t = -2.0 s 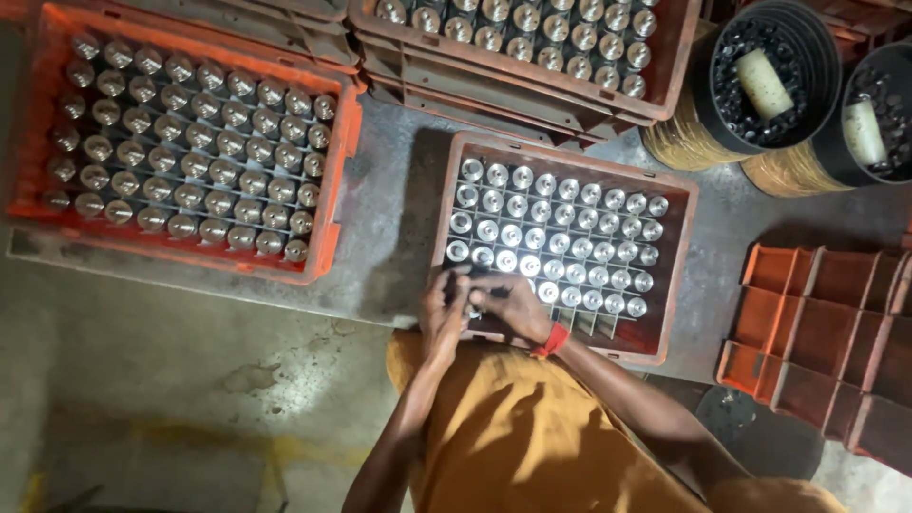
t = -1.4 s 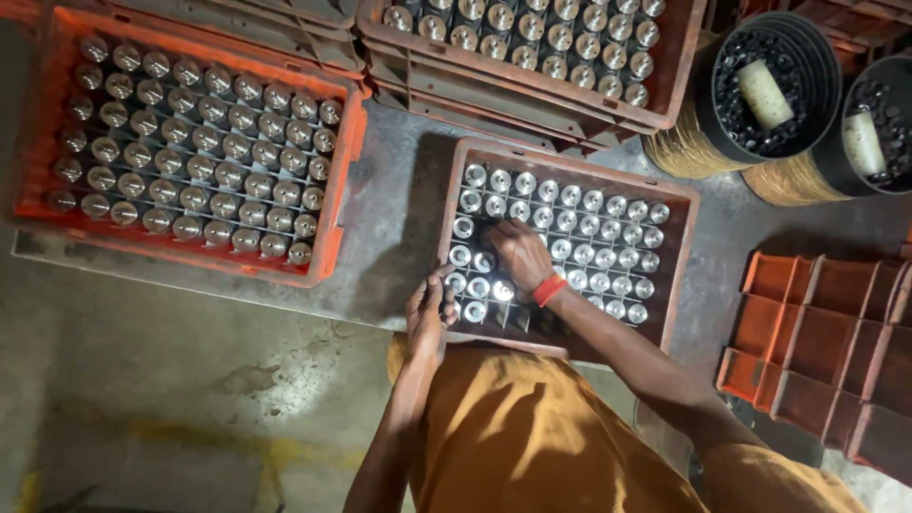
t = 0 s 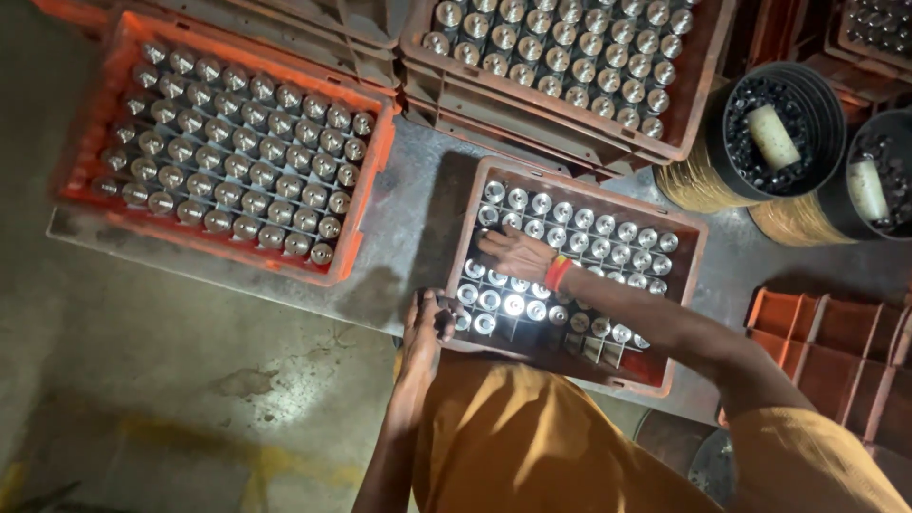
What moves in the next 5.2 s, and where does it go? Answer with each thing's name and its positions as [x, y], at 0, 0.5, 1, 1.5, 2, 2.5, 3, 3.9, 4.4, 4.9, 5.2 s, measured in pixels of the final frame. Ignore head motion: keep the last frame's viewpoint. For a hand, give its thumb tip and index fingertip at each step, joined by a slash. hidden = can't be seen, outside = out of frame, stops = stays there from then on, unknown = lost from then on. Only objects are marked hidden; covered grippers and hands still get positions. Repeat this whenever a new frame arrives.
handful of small black caps: [443, 316] [449, 314] [473, 281] [456, 298] [467, 324] [442, 326] hidden hidden hidden hidden hidden
handful of small black caps: hidden hidden hidden hidden hidden hidden hidden [744, 146] [604, 287] [498, 314] [496, 312]
left hand: [429, 293]/[442, 293] [441, 294]/[457, 288] [482, 282]/[478, 261] [468, 282]/[477, 276] [483, 316]/[479, 300] [456, 315]/[458, 308] [399, 286]/[366, 277] [386, 281]/[366, 272] [442, 294]/[427, 285] [497, 292]/[519, 286] [496, 285]/[517, 278]
right hand: [502, 259]/[496, 255] [519, 233]/[507, 219] [492, 272]/[486, 259] [515, 208]/[502, 195] [507, 306]/[504, 295] [502, 320]/[491, 304] [717, 177]/[712, 167] [777, 98]/[761, 102] [623, 253]/[611, 259] [489, 319]/[496, 308] [484, 315]/[496, 297]

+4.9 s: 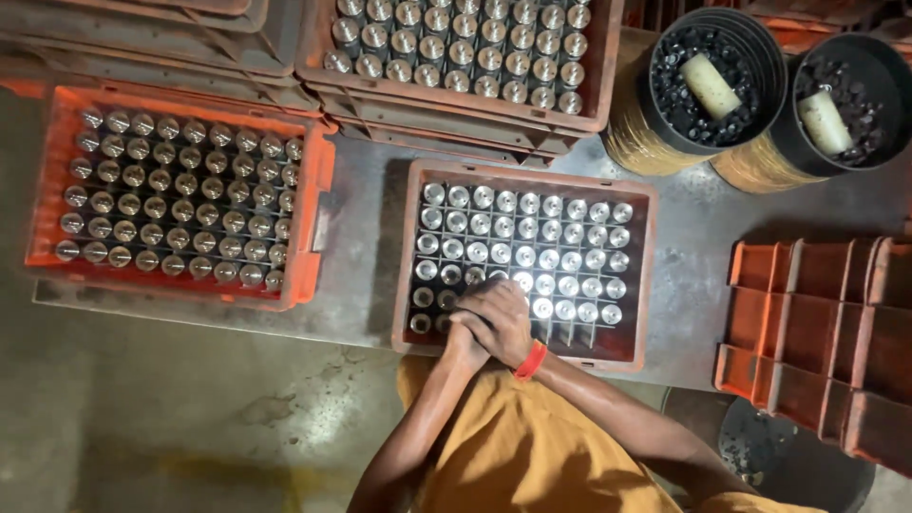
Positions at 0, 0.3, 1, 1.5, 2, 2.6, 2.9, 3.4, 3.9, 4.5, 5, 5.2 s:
handful of small black caps: [473, 311] [471, 309] [446, 320] [462, 317] [454, 315] [465, 315] [459, 314] [468, 303] [456, 307] [464, 333] [462, 331] [484, 334]
left hand: [475, 288]/[495, 279] [471, 281]/[491, 271] [438, 300]/[451, 296] [474, 308]/[480, 296] [449, 292]/[464, 289] [462, 290]/[475, 282] [454, 285]/[467, 279] [473, 278]/[469, 277] [451, 278]/[464, 281] [463, 314]/[477, 308] [457, 305]/[468, 307] [490, 316]/[496, 307]
right hand: [459, 317]/[464, 305] [455, 313]/[464, 294] [499, 292]/[486, 272] [484, 310]/[481, 291] [500, 270]/[483, 249] [491, 258]/[488, 252] [500, 234]/[486, 224] [486, 261]/[484, 252] [495, 207]/[480, 196] [518, 299]/[516, 286] [498, 317]/[492, 290] [496, 331]/[492, 310]

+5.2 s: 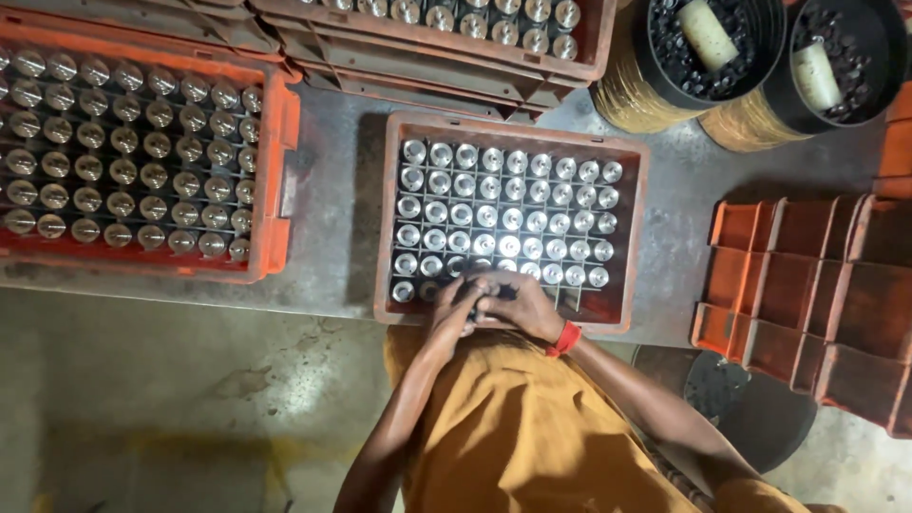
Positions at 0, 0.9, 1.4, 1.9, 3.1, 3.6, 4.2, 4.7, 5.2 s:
handful of small black caps: [467, 299] [461, 285] [443, 283] [446, 271] [429, 276] [429, 277] [443, 275] [451, 288] [463, 285]
left hand: [473, 282]/[478, 272] [463, 267]/[471, 260] [448, 260]/[456, 253] [439, 250]/[453, 248] [424, 246]/[436, 257] [426, 250]/[438, 258] [446, 250]/[459, 250] [447, 267]/[459, 267] [473, 274]/[475, 271]
right hand: [480, 297]/[475, 275] [475, 276]/[471, 259] [488, 237]/[482, 216] [496, 218]/[489, 203] [506, 174]/[509, 163] [503, 168]/[494, 154] [506, 163]/[512, 154] [512, 282]/[505, 264] [493, 295]/[493, 261]

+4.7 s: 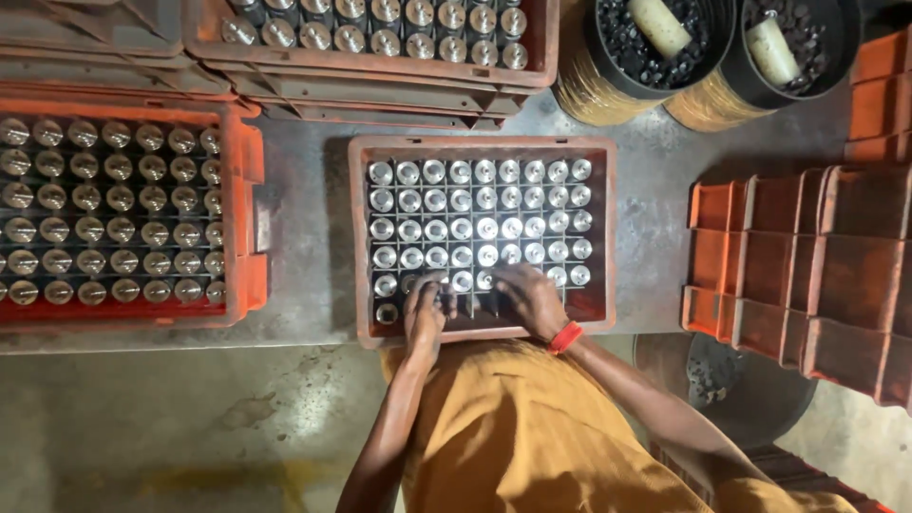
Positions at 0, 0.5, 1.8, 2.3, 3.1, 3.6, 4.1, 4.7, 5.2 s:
handful of small black caps: hidden hidden hidden hidden hidden hidden [650, 52] [478, 276] [441, 293]
left hand: [433, 278]/[445, 276] [459, 282]/[461, 278] [448, 263]/[455, 263] [446, 275]/[455, 273] [464, 172]/[437, 192] [461, 177]/[434, 188] [372, 274]/[370, 274] [463, 254]/[491, 250] [432, 263]/[449, 261]
right hand: [499, 285]/[490, 268] [481, 300]/[477, 267] [481, 262]/[480, 254] [495, 236]/[485, 221] [559, 157]/[564, 143] [591, 52]/[594, 49] [625, 23]/[630, 22] [463, 267]/[466, 261] [495, 212]/[496, 198]

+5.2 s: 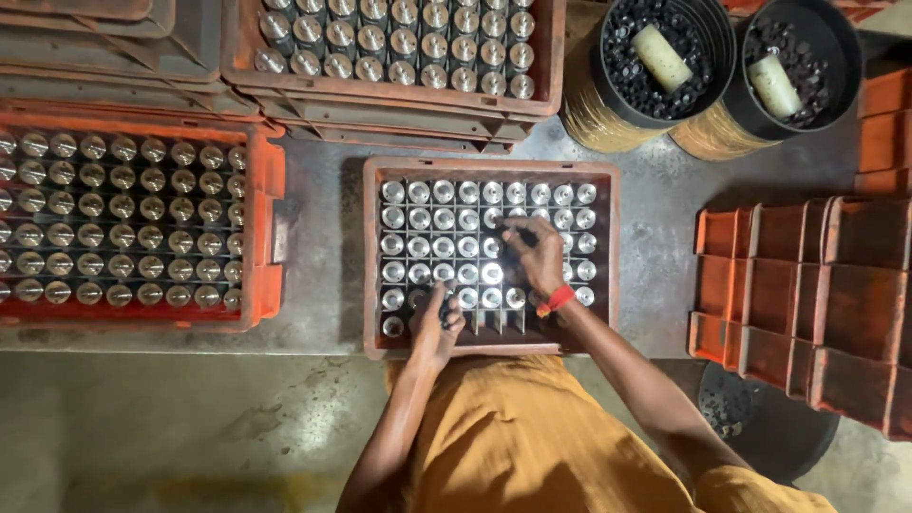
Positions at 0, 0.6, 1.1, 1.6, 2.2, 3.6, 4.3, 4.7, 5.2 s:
handful of small black caps: [447, 311] [448, 297] [444, 298] [449, 298] [457, 315] [482, 320] [498, 354] [530, 374] [493, 352]
left hand: [440, 281]/[457, 279] [444, 274]/[455, 264] [437, 275]/[452, 276] [446, 273]/[457, 267] [456, 295]/[465, 297] [486, 297]/[495, 289] [493, 328]/[505, 326] [525, 346]/[538, 337] [494, 330]/[496, 330]
right hand: [503, 233]/[505, 219] [489, 231]/[488, 206] [505, 206]/[503, 194] [500, 203]/[488, 184] [523, 302]/[522, 289] [526, 305]/[527, 285] [629, 349]/[618, 333] [549, 341]/[543, 337] [518, 346]/[515, 329]

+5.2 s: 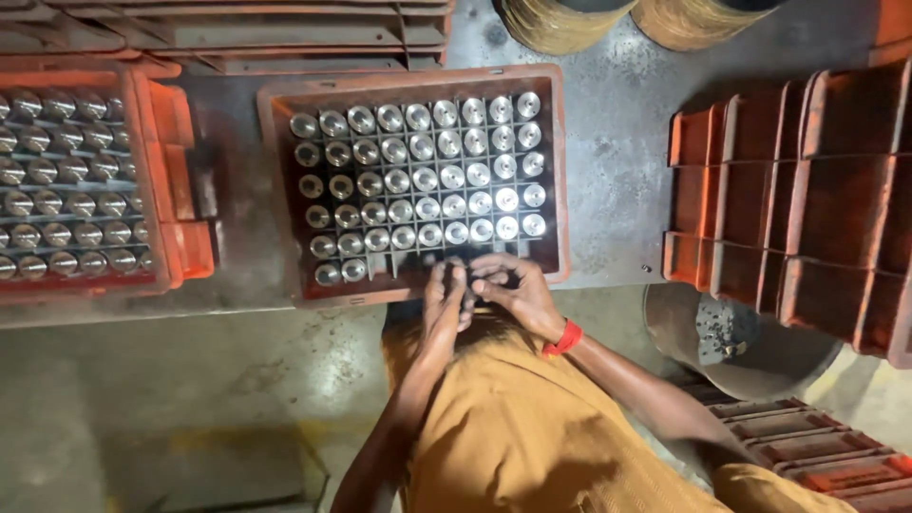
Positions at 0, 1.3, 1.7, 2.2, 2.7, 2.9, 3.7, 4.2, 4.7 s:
handful of small black caps: [459, 292] [422, 276] [424, 277] [435, 273] [453, 263] [472, 271] [453, 273] [474, 280] [473, 306]
left hand: [456, 270]/[461, 270] [418, 248]/[428, 252] [419, 250]/[431, 253] [433, 246]/[441, 245] [463, 246]/[474, 240] [476, 250]/[484, 246] [462, 250]/[474, 246] [476, 259]/[484, 255] [474, 278]/[485, 278]
right hand: [480, 284]/[476, 267] [534, 248]/[521, 220] [531, 240]/[522, 221] [530, 244]/[521, 225] [505, 252]/[503, 224] [499, 264]/[499, 249] [530, 239]/[534, 219] [502, 272]/[497, 266] [619, 318]/[614, 292]

